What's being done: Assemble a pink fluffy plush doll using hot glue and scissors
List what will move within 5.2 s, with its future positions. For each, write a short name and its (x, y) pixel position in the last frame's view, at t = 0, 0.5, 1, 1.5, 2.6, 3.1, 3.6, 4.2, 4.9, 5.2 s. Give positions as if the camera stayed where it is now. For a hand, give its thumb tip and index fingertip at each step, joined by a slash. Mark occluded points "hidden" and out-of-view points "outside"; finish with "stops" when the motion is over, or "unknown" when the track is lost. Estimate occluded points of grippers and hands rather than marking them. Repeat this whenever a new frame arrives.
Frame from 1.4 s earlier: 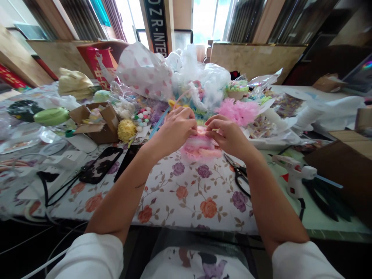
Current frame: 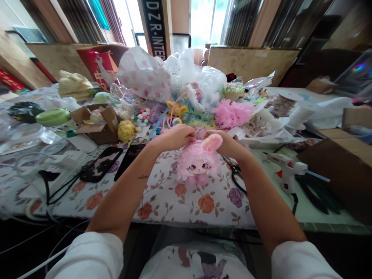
pink fluffy plush doll: (198, 160) (197, 159) (197, 148) (196, 146) (194, 159) (195, 157) (192, 165) (191, 158) stops
left hand: (193, 138)/(191, 144) (192, 136)/(190, 142) (192, 131)/(193, 136) (189, 129)/(191, 134) (191, 136)/(189, 142) (191, 136)/(191, 141) (191, 149)/(192, 144) (197, 174)/(193, 147) stops
right hand: (210, 146)/(207, 145) (209, 145)/(207, 144) (204, 136)/(204, 137) (203, 134)/(203, 136) (206, 146)/(204, 145) (203, 141)/(204, 144) (199, 154)/(199, 152) (201, 160)/(198, 158) (199, 161)/(195, 162) (201, 158)/(199, 156)

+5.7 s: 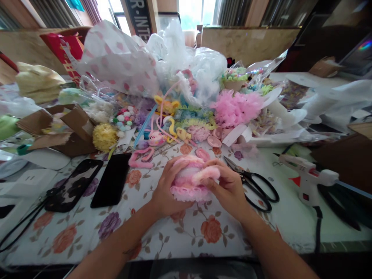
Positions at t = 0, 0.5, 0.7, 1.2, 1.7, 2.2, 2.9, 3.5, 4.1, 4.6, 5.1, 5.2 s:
pink fluffy plush doll: (191, 179) (188, 180) (188, 180) (191, 180) (191, 179) (190, 179) (168, 157) (183, 162) (180, 165) (180, 165) (170, 172) (174, 172)
left hand: (198, 196)/(188, 163) (197, 197)/(186, 162) (196, 195)/(185, 162) (195, 193)/(188, 160) (196, 193)/(190, 160) (194, 193)/(192, 163) (176, 164)/(156, 146) (182, 171)/(169, 148) (185, 172)/(176, 154) (186, 175)/(171, 153) unknown
right hand: (202, 179)/(198, 181) (200, 180)/(196, 181) (199, 179)/(195, 182) (198, 178)/(195, 177) (201, 173)/(199, 169) (201, 176)/(197, 177) (191, 180)/(190, 158) (191, 180)/(198, 152) (191, 179)/(191, 158) (192, 175)/(191, 157) (193, 199)/(196, 171) (192, 203)/(192, 177)

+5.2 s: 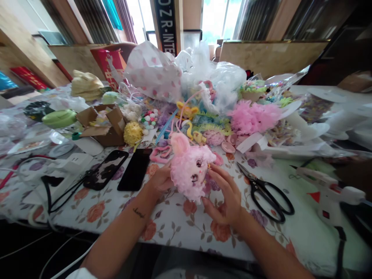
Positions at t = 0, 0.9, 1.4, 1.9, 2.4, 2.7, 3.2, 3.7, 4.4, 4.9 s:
pink fluffy plush doll: (191, 168) (187, 157) (180, 154) (181, 153) (179, 151) (181, 151) (179, 150) (180, 151) stops
black-handled scissors: (260, 186) (260, 186) (255, 186) (231, 181) (205, 175) stops
left hand: (183, 169)/(186, 156) (189, 159)/(178, 149) (180, 152)/(170, 149) (182, 155)/(170, 148) (182, 153)/(167, 149) (183, 154)/(168, 148) (182, 153)/(166, 149) (183, 154)/(168, 150) (185, 155)/(169, 150) (186, 155)/(170, 149)
right hand: (206, 197)/(210, 171) (214, 171)/(214, 157) (256, 188)/(264, 189) unknown

